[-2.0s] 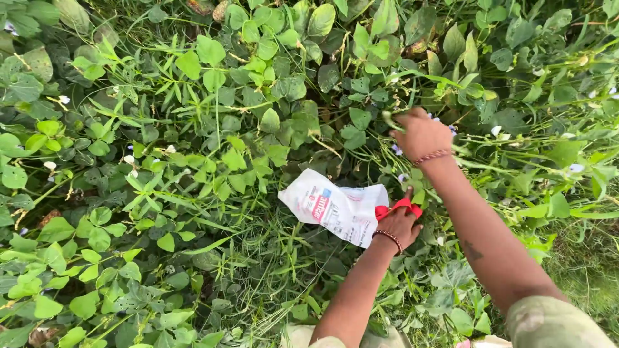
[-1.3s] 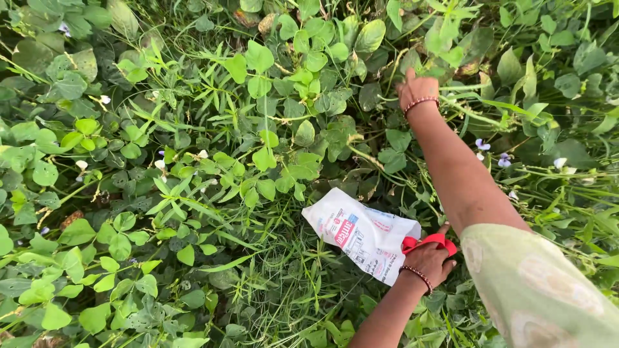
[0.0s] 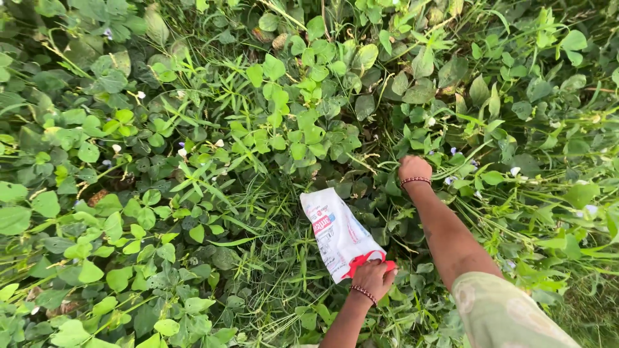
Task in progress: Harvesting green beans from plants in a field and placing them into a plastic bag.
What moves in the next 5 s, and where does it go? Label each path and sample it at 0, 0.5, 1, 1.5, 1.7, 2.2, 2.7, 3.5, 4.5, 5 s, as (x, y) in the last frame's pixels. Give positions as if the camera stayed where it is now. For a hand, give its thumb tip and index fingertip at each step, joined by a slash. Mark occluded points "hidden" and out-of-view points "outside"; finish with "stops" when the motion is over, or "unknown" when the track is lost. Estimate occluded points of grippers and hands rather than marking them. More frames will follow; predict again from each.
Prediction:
white plastic bag with red handles: (339, 235) (332, 240) (335, 241) (336, 240) (333, 240) (319, 232) (187, 278) (186, 265) (320, 262) (361, 264)
bunch of green bean pods: (440, 172) (388, 171) (396, 175) (405, 180) (403, 170) (470, 151) (408, 235) (449, 247) (416, 259) (439, 271)
left hand: (395, 272)/(392, 270) (382, 274)/(379, 275) (386, 271)/(385, 270) (386, 268)/(386, 266) (385, 263)/(384, 261) (336, 253)/(332, 250) (212, 253)/(199, 241) (213, 293)/(208, 270) (369, 268)/(379, 249) (428, 270)/(447, 243)
right hand: (405, 162)/(405, 163) (406, 165)/(407, 168) (409, 165)/(413, 164) (410, 170)/(408, 166) (410, 167)/(408, 165) (463, 138)/(466, 136) (371, 236)/(356, 222) (459, 244)/(464, 242) (416, 263)/(423, 250) (438, 275)/(453, 268)

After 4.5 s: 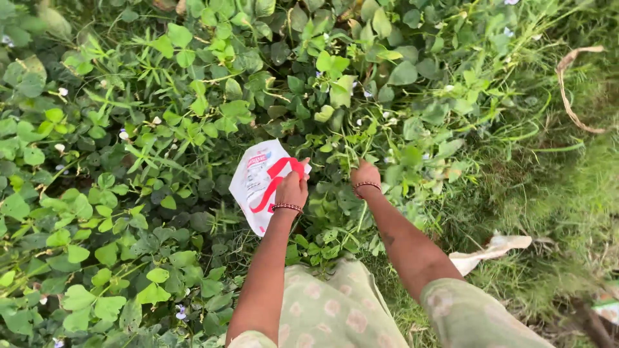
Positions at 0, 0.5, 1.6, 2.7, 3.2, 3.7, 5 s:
white plastic bag with red handles: (263, 182) (290, 170) (334, 118) (271, 142) (271, 148) (275, 145) (309, 117)
bunch of green bean pods: (354, 166) (371, 168) hidden (402, 142) (537, 44) (449, 104) hidden
left hand: (304, 176)/(306, 158) (344, 161)/(352, 135) (425, 121)/(420, 108) (322, 170)/(323, 160) (322, 166)/(326, 158) (322, 167)/(329, 161) (391, 145)/(385, 122)
right hand: (354, 169)/(359, 158) (370, 171)/(381, 163) (378, 186)/(377, 183) (412, 153)/(407, 144) (531, 37)/(535, 39) (424, 75)/(437, 68) (357, 195)/(361, 186)

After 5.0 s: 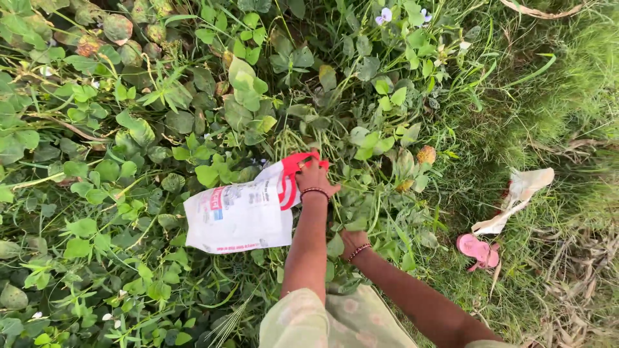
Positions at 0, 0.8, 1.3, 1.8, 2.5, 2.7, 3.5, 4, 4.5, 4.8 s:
white plastic bag with red handles: (244, 213) (230, 229) (230, 227) (230, 226) (228, 224) (227, 225) (225, 223) (235, 228) (246, 231) (212, 234)
bunch of green bean pods: hidden (372, 100) (357, 174) (397, 128) (471, 42) (455, 96) (365, 153) (330, 94) (321, 151) (343, 135)
left hand: (340, 187)/(323, 164) (322, 211)/(309, 181) (324, 210)/(312, 180) (320, 207)/(311, 181) (316, 208)/(305, 184) (315, 208)/(304, 184) (311, 212)/(304, 182) (320, 218)/(313, 183) (331, 232)/(327, 211) (280, 217)/(276, 201)
right hand: (338, 246)/(339, 231) (330, 107)/(311, 90) (362, 183)/(362, 167) (364, 149)/(373, 150) (423, 35)/(422, 4) (427, 80)/(436, 60) (359, 163)/(362, 160) (333, 100)/(331, 86) (286, 173)/(275, 173) (310, 157)/(298, 155)

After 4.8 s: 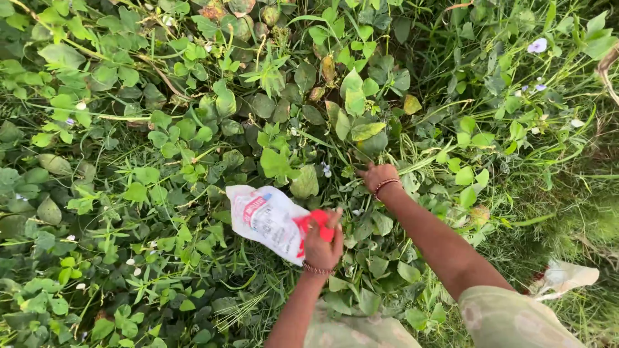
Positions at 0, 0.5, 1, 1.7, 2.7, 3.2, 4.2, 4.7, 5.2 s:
white plastic bag with red handles: (271, 221) (272, 195) (276, 225) (274, 225) (280, 222) (269, 232) (241, 279) outside (228, 341)
bunch of green bean pods: (411, 166) (418, 170) (387, 150) (335, 142) (307, 174) (368, 133) (357, 206) (316, 240) (338, 244)
left hand: (339, 228)/(342, 211) (313, 159)/(292, 142) (312, 183)/(291, 159) (313, 188)/(290, 163) (319, 194)/(310, 171) (318, 210)/(303, 186) (255, 292)/(254, 292) outside (266, 323)/(245, 308)
right hand: (371, 175)/(358, 169) (371, 186)/(359, 171) (345, 161)/(332, 149) (297, 151)/(297, 145) (310, 177)/(314, 171) (358, 119)/(356, 125) (359, 215)/(364, 206) (315, 249)/(322, 232) (340, 259)/(339, 239)

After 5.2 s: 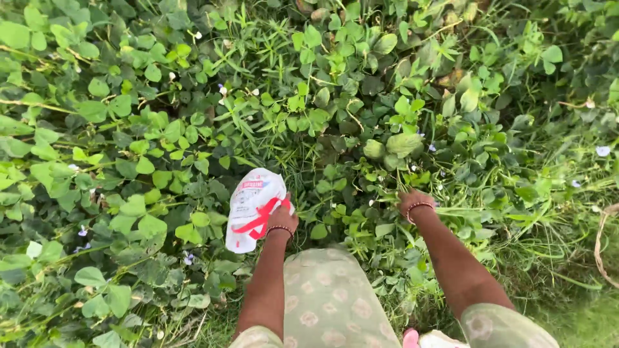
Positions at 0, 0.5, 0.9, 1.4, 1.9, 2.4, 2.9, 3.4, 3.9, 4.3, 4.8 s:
white plastic bag with red handles: (255, 207) (253, 200) (279, 206) (272, 232) (246, 265) (213, 283) (217, 260) (198, 227) (176, 263) (199, 275) (221, 269)
bunch of green bean pods: (399, 191) (355, 169) (317, 150) (248, 186) (163, 245) (151, 249) (145, 229) (73, 170) (159, 164) (152, 192) (141, 307)
left hand: (295, 215)/(286, 193) (241, 204)/(238, 198) (269, 224)/(267, 224) (257, 244)/(258, 243) (245, 285)/(251, 281) (226, 294)/(221, 282) (213, 247)/(212, 241) (165, 219)/(164, 218) (137, 298)/(131, 304) (178, 314)/(182, 322) (206, 303)/(208, 304)
right hand: (395, 202)/(399, 190) (390, 179)/(389, 170) (317, 156)/(327, 146) (239, 193)/(246, 179) (159, 258)/(169, 242) (128, 252)/(119, 238) (154, 231)/(151, 225) (55, 175)/(64, 176) (139, 171)/(157, 160) (143, 204)/(158, 184) (118, 298)/(87, 309)

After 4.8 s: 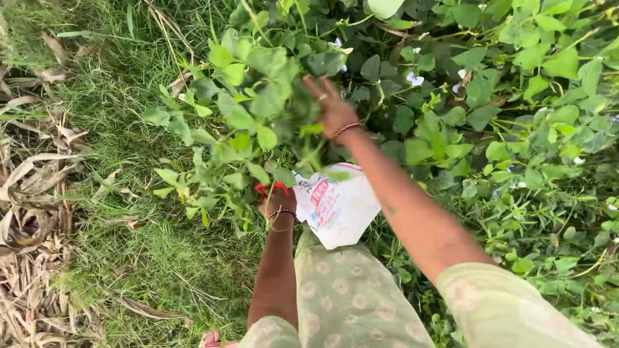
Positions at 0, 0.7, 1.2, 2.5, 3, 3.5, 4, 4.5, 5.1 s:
white plastic bag with red handles: (334, 203) (325, 228) (321, 210) (325, 221) (325, 217) stops
bunch of green bean pods: (314, 150) (370, 138) (406, 130) (406, 145) (386, 112) (378, 125) (376, 120) (389, 130) (517, 206)
left hand: (287, 188)/(279, 184) (288, 155)/(279, 130) (278, 169)/(265, 157) (279, 169)/(265, 153) (279, 168)/(265, 152) (280, 168)/(267, 151) (282, 169)/(268, 152) (283, 171)/(271, 154) (290, 162)/(285, 143)
right hand: (319, 114)/(306, 79) (295, 171)/(290, 165) (407, 135)/(417, 133) (376, 130)/(381, 129) (381, 120)/(390, 119) (362, 101)/(373, 106) (365, 115)/(375, 114) (392, 112)/(393, 117) (569, 185)/(550, 190)

